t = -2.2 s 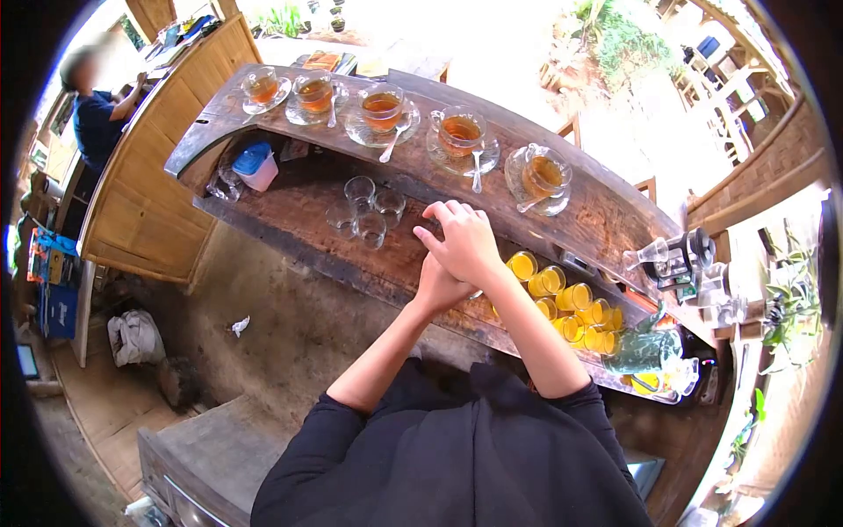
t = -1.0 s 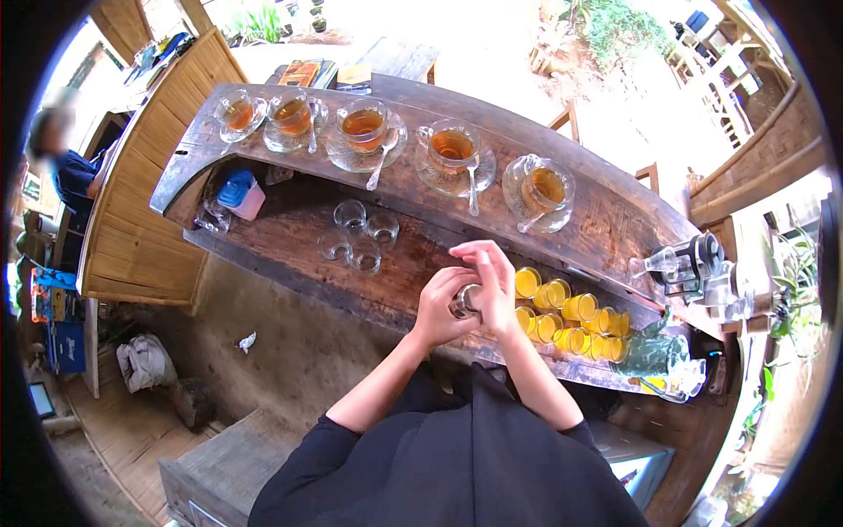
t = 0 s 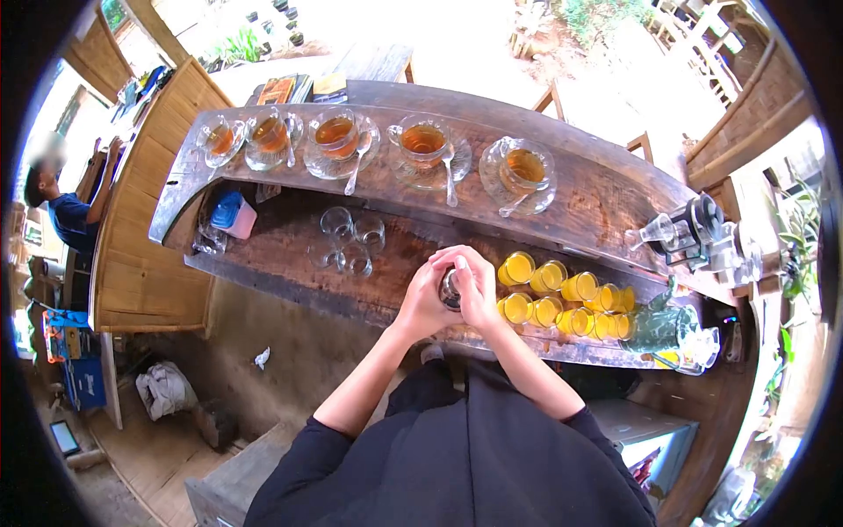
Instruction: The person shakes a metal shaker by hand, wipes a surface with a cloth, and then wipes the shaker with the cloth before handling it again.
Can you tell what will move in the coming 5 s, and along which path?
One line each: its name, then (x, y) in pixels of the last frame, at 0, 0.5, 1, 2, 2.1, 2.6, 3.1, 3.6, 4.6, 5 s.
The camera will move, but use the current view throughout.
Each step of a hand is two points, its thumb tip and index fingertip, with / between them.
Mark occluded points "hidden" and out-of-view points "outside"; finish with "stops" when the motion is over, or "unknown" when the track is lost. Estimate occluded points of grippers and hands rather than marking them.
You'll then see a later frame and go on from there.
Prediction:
stainless steel cocktail shaker: (450, 290) (478, 328) (650, 442) (678, 464) (685, 461) (682, 471) (674, 480) stops
red striped cloth: (645, 470) (645, 470) (645, 470) (645, 494) (647, 493) (643, 499) (657, 506) (649, 503) (663, 503) (661, 502)
left hand: (467, 307)/(455, 261) (493, 343)/(485, 303) (641, 456)/(663, 427) (669, 476)/(683, 461) (677, 472)/(689, 459) (675, 480)/(684, 471) (663, 488)/(680, 478) (663, 494)/(681, 478) (687, 478)/(684, 480) (685, 479)/(685, 478)
right hand: (455, 260)/(440, 267) (528, 322)/(515, 311) (666, 448)/(664, 441) (661, 463)/(667, 467) (654, 470)/(663, 475) outside (670, 496)/(671, 494) (667, 488)/(669, 480) (676, 492)/(679, 486) (674, 494)/(676, 487)

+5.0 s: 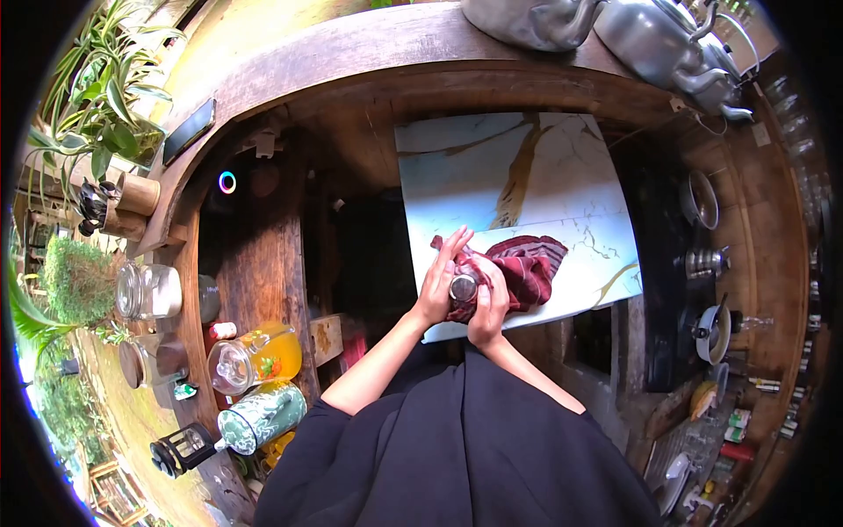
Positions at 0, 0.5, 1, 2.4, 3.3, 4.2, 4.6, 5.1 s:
stainless steel cocktail shaker: (462, 289) (475, 285) (486, 272) (487, 268) (474, 279) (529, 302) (553, 288) (597, 261)
red striped cloth: (514, 274) (526, 272) (540, 268) (552, 266) (548, 273) (562, 280) (589, 284) (606, 269)
left hand: (452, 262)/(461, 227) (464, 256)/(475, 224) (466, 266)/(478, 249) (510, 284)/(490, 247) (482, 288)/(475, 248) (558, 338)/(562, 242) (568, 293)/(543, 219) (588, 318)/(570, 254)
right hand: (486, 286)/(477, 264) (498, 280)/(488, 259) (500, 281)/(505, 255) (472, 298)/(502, 249) (482, 317)/(483, 268) (508, 337)/(515, 279) (539, 329)/(561, 259) (606, 272)/(608, 236)

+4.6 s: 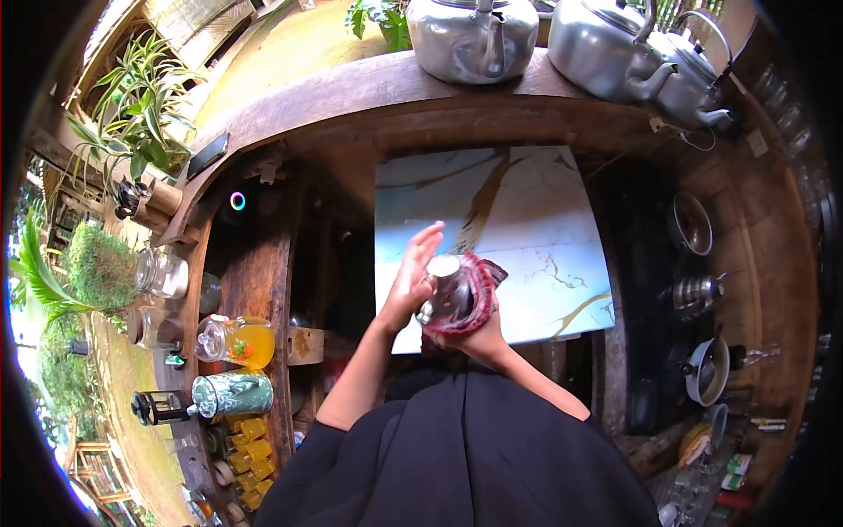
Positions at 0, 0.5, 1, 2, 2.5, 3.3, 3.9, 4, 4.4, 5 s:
stainless steel cocktail shaker: (448, 294) (500, 271) (495, 284) (442, 274) (390, 299) (393, 335) (449, 314) (454, 306) (463, 339) (409, 363)
red striped cloth: (479, 290) (503, 277) (499, 271) (444, 277) (376, 291) (356, 296) (440, 271) (435, 316) stops
left hand: (428, 287)/(433, 229) (495, 329)/(475, 266) (462, 346)/(507, 324) (400, 319)/(438, 299) (343, 336)/(396, 344) (381, 378)/(390, 333) (432, 377)/(431, 317) (443, 375)/(437, 318) (458, 405)/(460, 353) (427, 401)/(387, 364)
right hand: (429, 329)/(461, 268) (501, 279)/(516, 247) (513, 293)/(504, 250) (463, 271)/(462, 233) (411, 297)/(422, 253) (446, 248)/(442, 256) (494, 254)/(517, 205) (507, 267)/(506, 227) (487, 301)/(470, 274) (419, 319)/(428, 316)

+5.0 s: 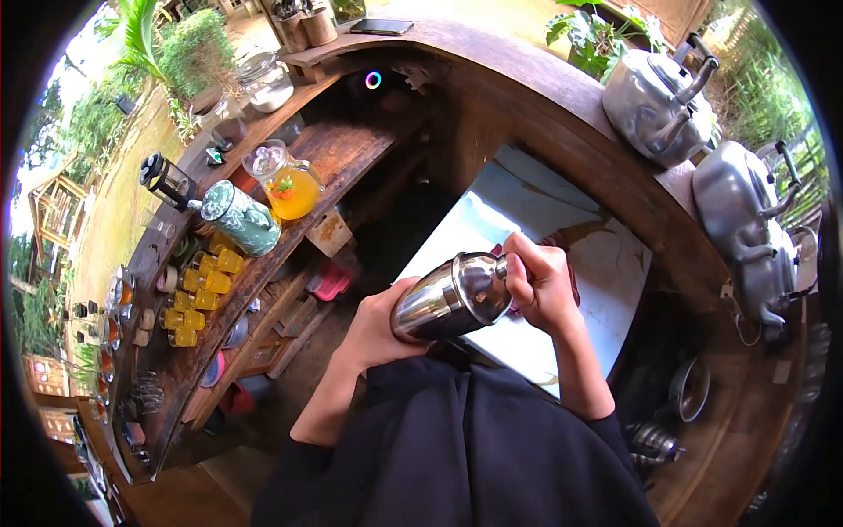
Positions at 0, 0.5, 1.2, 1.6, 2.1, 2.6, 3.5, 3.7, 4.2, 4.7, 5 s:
stainless steel cocktail shaker: (456, 296) (288, 305) (153, 333) (136, 330) (112, 331) (97, 343) (120, 495) (125, 497) (109, 478) (83, 441) (78, 429)
left hand: (433, 344)/(429, 286) (312, 354)/(293, 297) (186, 358)/(154, 337) (145, 365)/(147, 344) (125, 377)/(121, 358) (107, 413)/(97, 388) (146, 526)/(132, 503) outside/(131, 512) (130, 520)/(120, 502) (101, 475)/(94, 457) (95, 463)/(88, 447)
right hand: (505, 263)/(511, 267) (287, 309)/(281, 232) (153, 367)/(118, 311) (133, 356)/(101, 316) (110, 345)/(78, 304) (100, 365)/(75, 324) (131, 507)/(95, 480) (137, 503)/(104, 479) (119, 480)/(92, 446) (95, 451)/(67, 425) (86, 441)/(61, 410)

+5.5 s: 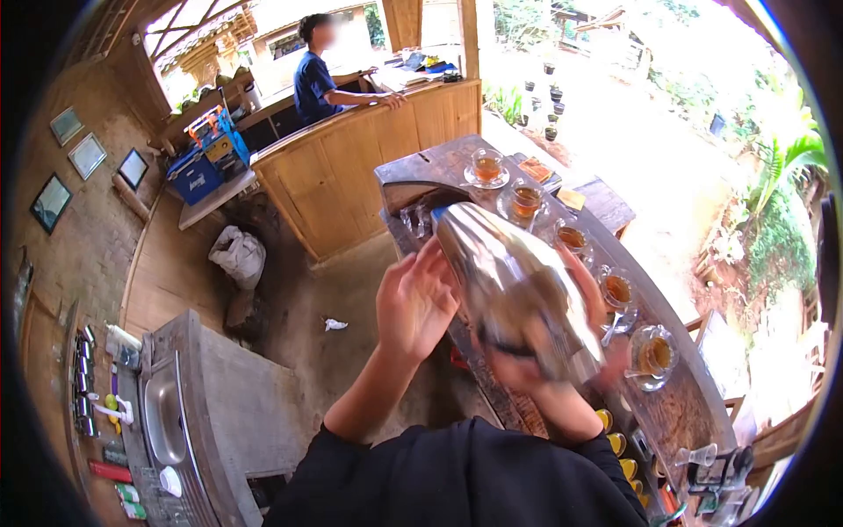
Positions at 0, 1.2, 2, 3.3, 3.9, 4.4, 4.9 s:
stainless steel cocktail shaker: (516, 290) (519, 280) (504, 324) (342, 438) (388, 472) (495, 411) (632, 386)
left hand: (401, 260)/(445, 240) (429, 279)/(455, 229) (414, 290)/(444, 257) (256, 369)/(306, 319) (301, 345)/(366, 331) (387, 311)/(458, 292) (557, 319)/(601, 309)
right hand: (505, 344)/(589, 275) (509, 315)/(568, 261) (485, 359)/(571, 313) (338, 476)/(406, 448) (368, 462)/(445, 458) (516, 501)/(572, 424) (597, 417)/(679, 392)

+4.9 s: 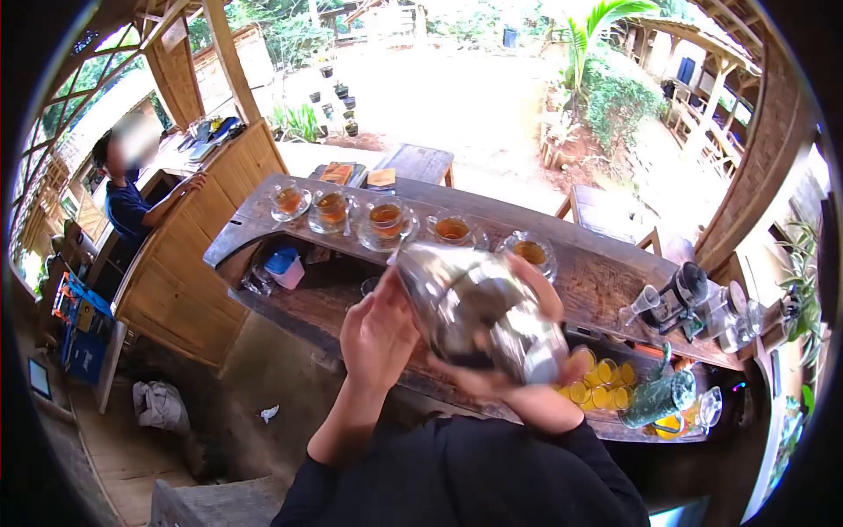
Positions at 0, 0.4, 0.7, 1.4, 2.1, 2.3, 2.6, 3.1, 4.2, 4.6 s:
stainless steel cocktail shaker: (477, 311) (456, 294) (362, 314) (348, 325) (351, 313) (340, 305) (337, 315) (377, 338) (342, 352) (305, 302)
left hand: (364, 301)/(409, 263) (330, 284)/(372, 248) (280, 304)/(298, 270) (291, 327)/(304, 300) (281, 329)/(299, 297) (279, 333)/(293, 297) (284, 341)/(302, 305) (286, 349)/(308, 309) (260, 351)/(281, 299) (248, 326)/(269, 289)
right hand: (454, 361)/(531, 286) (403, 330)/(484, 245) (331, 339)/(389, 270) (332, 365)/(375, 315) (321, 366)/(374, 275) (340, 366)/(376, 276) (330, 380)/(377, 279) (369, 402)/(435, 299) (332, 381)/(379, 325) (318, 350)/(328, 263)

